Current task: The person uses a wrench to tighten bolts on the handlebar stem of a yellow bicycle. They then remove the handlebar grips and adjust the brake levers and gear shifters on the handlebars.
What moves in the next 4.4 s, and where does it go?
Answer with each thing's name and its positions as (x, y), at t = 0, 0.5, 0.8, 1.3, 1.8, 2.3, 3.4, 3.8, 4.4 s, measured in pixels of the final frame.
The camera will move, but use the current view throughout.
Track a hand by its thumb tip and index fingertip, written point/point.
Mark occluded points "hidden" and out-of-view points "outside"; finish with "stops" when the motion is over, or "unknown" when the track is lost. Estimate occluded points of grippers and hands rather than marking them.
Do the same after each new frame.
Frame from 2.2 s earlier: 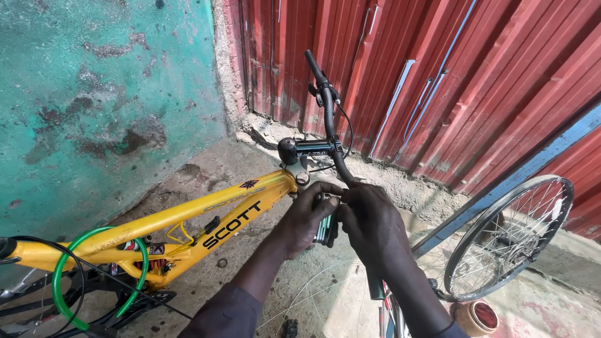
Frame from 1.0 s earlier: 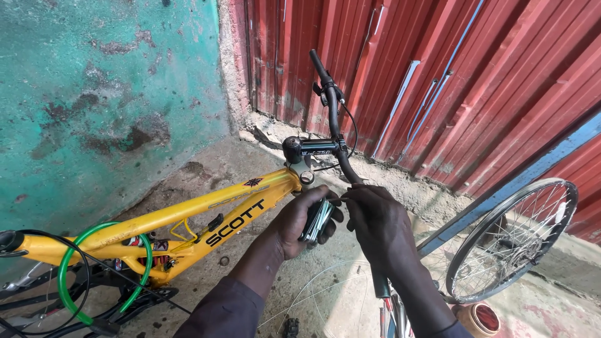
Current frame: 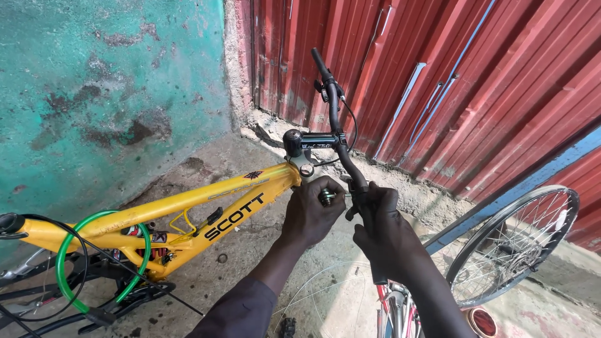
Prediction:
folding hex key multi-tool: (326, 197) (333, 190) (342, 188) (337, 194) (324, 184) (328, 193) (312, 184) (303, 173) (327, 167)
left hand: (343, 198)/(336, 199) (349, 193)/(337, 199) (352, 193)/(340, 199) (345, 198)/(358, 188) (333, 210)/(334, 172) (334, 194)/(336, 196) (299, 166)/(308, 167) (290, 154)/(304, 155) (334, 152)/(319, 153)
right hand: (363, 232)/(375, 199) (360, 231)/(371, 201) (359, 231)/(371, 204) (359, 232)/(371, 204) (361, 232)/(372, 202) (345, 220)/(347, 200) (340, 229)/(345, 227) (340, 230)/(347, 230) (342, 229)/(350, 229)

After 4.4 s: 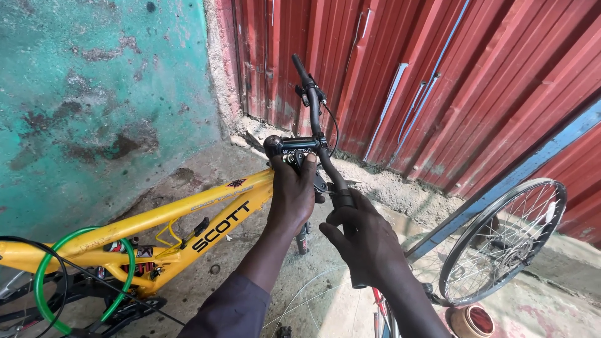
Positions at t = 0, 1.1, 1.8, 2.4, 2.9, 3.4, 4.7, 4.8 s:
folding hex key multi-tool: (306, 171) (303, 165) (297, 163) (294, 168) (304, 163) (307, 168) (304, 186) (302, 188)
left hand: (312, 156)/(299, 158) (315, 154)/(297, 155) (309, 166)/(290, 167) (311, 171)/(282, 168) (325, 164)/(298, 158) (328, 168)/(301, 147) (313, 167)/(301, 180) (311, 174)/(300, 170)
right hand: (323, 233)/(333, 233) (322, 234)/(331, 234) (325, 234)/(332, 232) (324, 230)/(331, 231) (341, 236)/(337, 231) (339, 232)/(337, 229) (335, 232)/(333, 230) (333, 234)/(332, 234)

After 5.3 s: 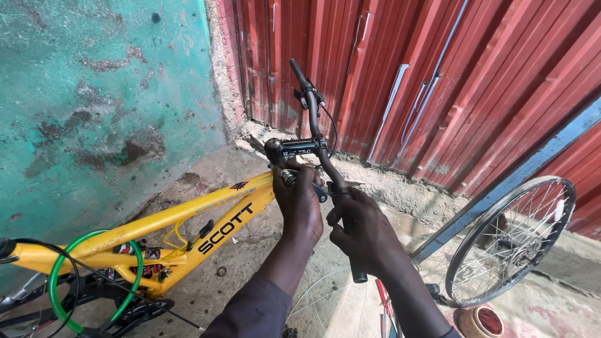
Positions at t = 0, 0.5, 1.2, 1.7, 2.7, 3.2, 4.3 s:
folding hex key multi-tool: (302, 184) (302, 176) (308, 184) (310, 178) (316, 166) (329, 166) (337, 169)
yellow Scott bicycle frame with black handlebar: (228, 213) (232, 213) (239, 212) (239, 213) (236, 213) (237, 217) (240, 217)
left hand: (314, 165)/(299, 166) (322, 165)/(310, 164) (270, 170)/(293, 170) (300, 146)/(305, 163) (327, 168)/(320, 158) (347, 171)/(336, 157) (344, 181)/(339, 145)
right hand: (336, 229)/(332, 225) (343, 230)/(338, 225) (344, 234)/(340, 225) (344, 237)/(342, 232) stops

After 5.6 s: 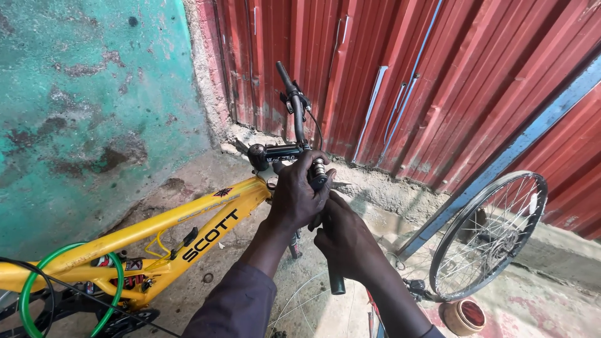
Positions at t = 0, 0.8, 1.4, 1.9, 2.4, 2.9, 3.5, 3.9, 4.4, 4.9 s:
folding hex key multi-tool: (317, 173) (323, 168) (341, 185) (345, 175) (337, 205) (334, 190) (334, 214) (336, 218) (256, 164) (269, 226)
left hand: (333, 175)/(326, 162) (338, 157)/(323, 163) (351, 178)/(335, 176) (347, 166)/(338, 166) (347, 197)/(337, 194) (348, 174)/(334, 188) (335, 193)/(328, 207) (348, 213)/(346, 200) (252, 148)/(259, 151) (269, 188)/(272, 199)
right hand: (323, 238)/(316, 223) (326, 257)/(317, 246) (332, 242)/(330, 204) (339, 239)/(337, 195) (337, 237)/(328, 221) (342, 240)/(335, 194) (339, 238)/(332, 238) (347, 235)/(333, 202) (326, 228)/(343, 203) (333, 218)/(351, 200)

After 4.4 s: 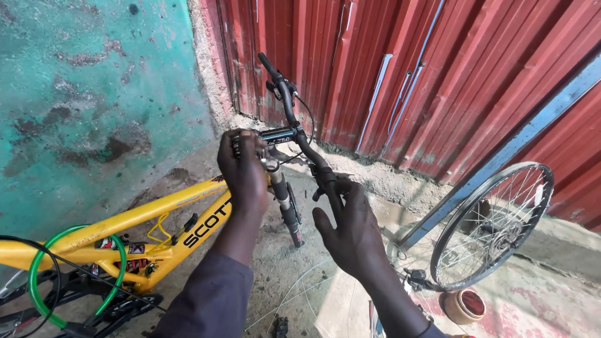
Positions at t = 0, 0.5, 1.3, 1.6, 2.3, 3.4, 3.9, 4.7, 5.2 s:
folding hex key multi-tool: (239, 146) (264, 208) (280, 245) (275, 240) (268, 273) (349, 317) stops
yellow Scott bicycle frame with black handlebar: (211, 207) (214, 208) (213, 207) (211, 207) (214, 205) (204, 210) (211, 205) (222, 207) (227, 203)
left hand: (247, 136)/(253, 138) (266, 177)/(269, 187) (294, 218)/(292, 229) (288, 205)/(289, 220) (276, 267)/(269, 267) (262, 189)/(253, 183) (195, 201)/(181, 189) (198, 199)/(190, 188) (201, 195)/(193, 185)
right hand: (318, 214)/(335, 191) (325, 205)/(345, 189) (344, 176)/(333, 177) (342, 172)/(338, 172) (315, 191)/(309, 170) (360, 193)/(344, 197) (319, 183)/(309, 172) (281, 194)/(297, 185) (246, 225)/(267, 192)

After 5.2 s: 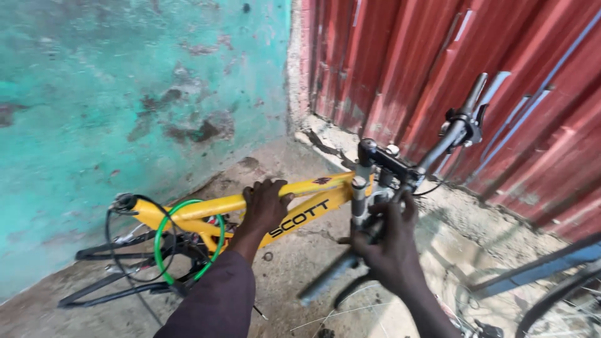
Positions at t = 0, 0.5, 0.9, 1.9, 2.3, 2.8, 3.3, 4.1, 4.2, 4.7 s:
yellow Scott bicycle frame with black handlebar: (297, 206) (281, 209) (293, 205) (301, 224) stops
thin steel cable: (340, 308) (340, 308) (340, 308) (340, 308) (340, 308) (345, 293) (382, 261) outside (481, 321) (496, 327)
left hand: (290, 196)/(283, 185) (281, 197)/(276, 188) (290, 204)/(281, 188) (384, 233)/(379, 228) (340, 302)/(337, 304) (301, 329)/(301, 321) (330, 246)/(331, 250) (274, 198)/(268, 219) (310, 223)/(310, 232) (388, 277)/(381, 280)
right hand: (348, 239)/(372, 210) (461, 214)/(470, 205) (436, 233)/(460, 227) (484, 230)/(474, 226) (428, 299)/(427, 291) (392, 294)/(389, 286) (347, 293)/(343, 290) outside outside (457, 285)/(441, 289)

